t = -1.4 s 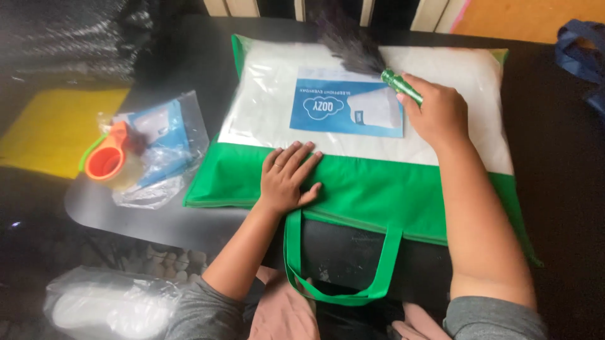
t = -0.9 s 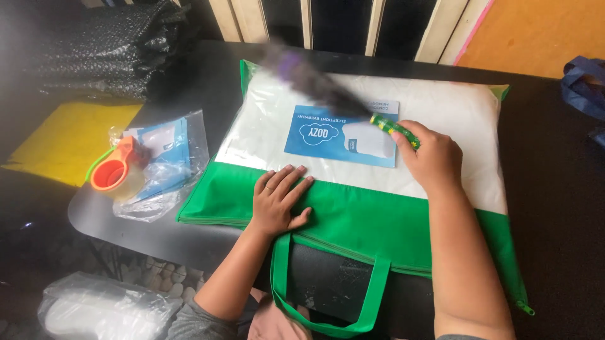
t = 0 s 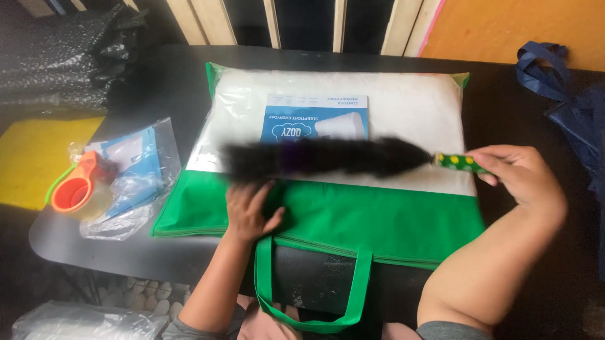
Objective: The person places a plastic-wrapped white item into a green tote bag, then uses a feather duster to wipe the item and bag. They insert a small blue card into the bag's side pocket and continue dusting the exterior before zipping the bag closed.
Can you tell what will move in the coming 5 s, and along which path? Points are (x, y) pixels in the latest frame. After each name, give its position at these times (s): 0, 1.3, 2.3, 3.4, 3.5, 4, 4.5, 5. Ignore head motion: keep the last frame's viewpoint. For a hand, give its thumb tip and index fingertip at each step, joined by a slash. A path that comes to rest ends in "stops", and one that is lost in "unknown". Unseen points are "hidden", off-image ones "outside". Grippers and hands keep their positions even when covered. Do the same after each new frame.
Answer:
black feather duster with green handle: (364, 158) (384, 132) (487, 100) (502, 110) (530, 114) (381, 69) (450, 49) (490, 56)
green tote bag with white pillow: (329, 165) (329, 165) (329, 165) (329, 165) (331, 159) (393, 151) (385, 154) (380, 152)
left hand: (283, 208)/(273, 183) (246, 205)/(228, 176) (195, 175)/(183, 161) (193, 176)/(181, 162) (195, 175)/(183, 162) (257, 139)/(249, 145) (240, 119)/(244, 126) (237, 129)/(238, 130)
right hand: (477, 156)/(466, 155) (477, 139)/(472, 140) outside/(571, 157) outside/(576, 168) outside (422, 71)/(430, 67) (486, 76)/(497, 68) (500, 67)/(509, 70)

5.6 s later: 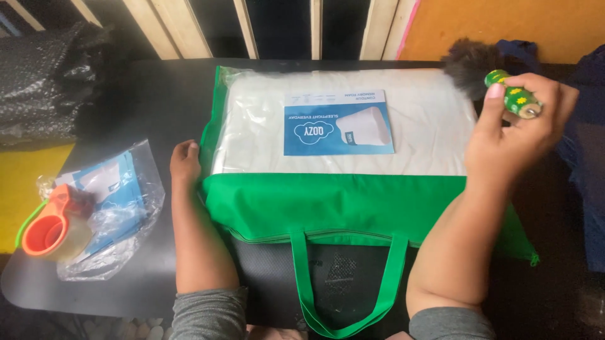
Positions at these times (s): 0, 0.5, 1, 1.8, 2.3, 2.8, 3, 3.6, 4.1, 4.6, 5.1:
black feather duster with green handle: (484, 74) (261, 150) (263, 187) (278, 124) (508, 82) (542, 152) (501, 102) (499, 98) (588, 237) (349, 223) (333, 246)
left hand: (193, 145)/(194, 143) (120, 163)/(135, 145) (123, 160)/(141, 143) (131, 155)/(151, 139) (226, 139)/(224, 131) (229, 137)/(225, 131) (229, 139)/(224, 131) (230, 141)/(226, 134) (226, 141)/(223, 135) (213, 142)/(224, 137) (218, 142)/(225, 137)
right hand: (499, 83)/(510, 85) (317, 180)/(318, 166) (342, 210)/(337, 198) (330, 146)/(329, 138) (543, 102)/(559, 95) (588, 151)/(586, 132) (535, 113)/(542, 105) (520, 107)/(526, 99) (573, 272)/(548, 250) (394, 294)/(402, 288) (391, 303)/(393, 301)

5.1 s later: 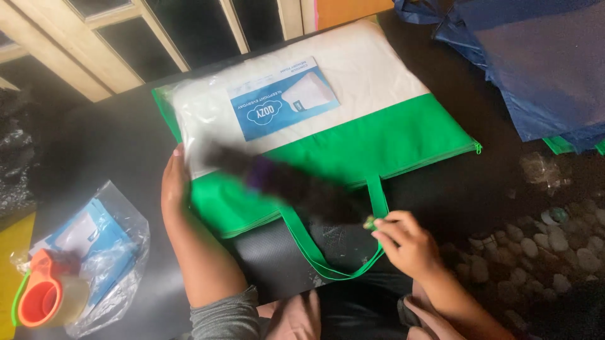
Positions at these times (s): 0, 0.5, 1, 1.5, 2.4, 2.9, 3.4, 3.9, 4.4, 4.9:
black feather duster with green handle: (312, 195) (414, 113) (432, 116) (493, 126) (493, 126) (493, 126) (493, 126) (493, 126) (484, 107) (264, 134)
green tote bag with white pillow: (304, 127) (304, 127) (304, 127) (313, 128) (327, 125) (334, 121) (291, 140) (294, 126) stops
left hand: (176, 149)/(182, 145) (178, 150)/(182, 146) (176, 150)/(175, 145) (357, 207)/(340, 154) (326, 170)/(324, 150) (247, 226)/(214, 197) outside (171, 203)/(175, 203) (170, 216)/(175, 234) (134, 184)/(136, 182)
right hand: (381, 229)/(382, 226) (434, 191)/(435, 193) (461, 174)/(466, 168) (443, 139)/(453, 137) (413, 152)/(433, 139) (446, 125)/(496, 106) (551, 88)/(581, 48) (434, 124)/(427, 121) (496, 144)/(501, 136) (338, 115)/(332, 106)

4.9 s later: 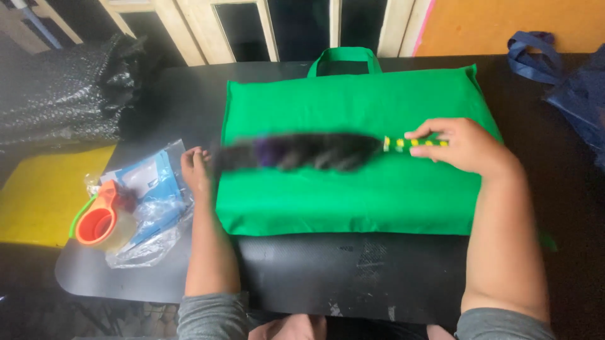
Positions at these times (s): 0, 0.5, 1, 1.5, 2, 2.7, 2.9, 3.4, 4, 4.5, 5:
black feather duster with green handle: (336, 151) (321, 160) (324, 129) (388, 101) (432, 91) (404, 168) (439, 99) (488, 173) (489, 170) (495, 115) (537, 65)
left hand: (197, 151)/(199, 150) (219, 154)/(218, 152) (216, 153)/(216, 152) (214, 155)/(217, 155) (215, 155)/(218, 155) (216, 155)/(218, 155) (217, 156)/(218, 156) (221, 155)/(222, 155) (223, 154)/(224, 153) (223, 151)/(225, 152) (234, 152)/(234, 153)
right hand: (413, 153)/(409, 142) (406, 160)/(403, 146) (413, 141)/(412, 129) (469, 139)/(466, 130) (511, 129)/(510, 121) (500, 157)/(494, 147) (517, 129)/(516, 124) outside outside/(603, 144) outside/(600, 141) outside

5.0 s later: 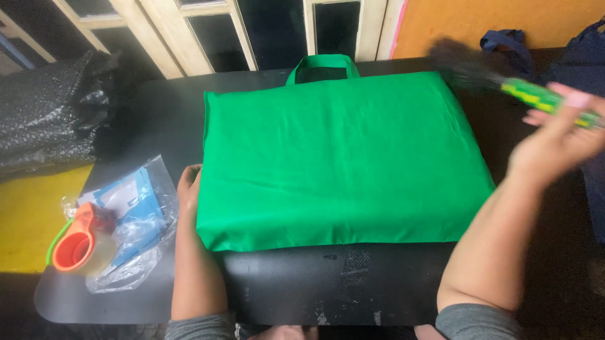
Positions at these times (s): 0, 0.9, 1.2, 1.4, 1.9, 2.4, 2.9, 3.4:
black feather duster with green handle: (487, 78) (298, 103) (404, 81) (307, 94) (381, 83) (213, 149) (214, 164) (227, 181)
left hand: (205, 169)/(205, 170) (193, 174)/(193, 174) (191, 173)/(193, 174) (189, 173)/(192, 174) (171, 170)/(181, 169) (133, 186)/(151, 177) (136, 184)/(151, 177) (131, 184)/(149, 176)
right hand: (581, 98)/(571, 95) (351, 101)/(349, 97) (402, 86)/(411, 87) (344, 107)/(344, 101) (389, 95)/(393, 96) (248, 177)/(248, 168) (259, 183)/(258, 173) (296, 178)/(289, 168)

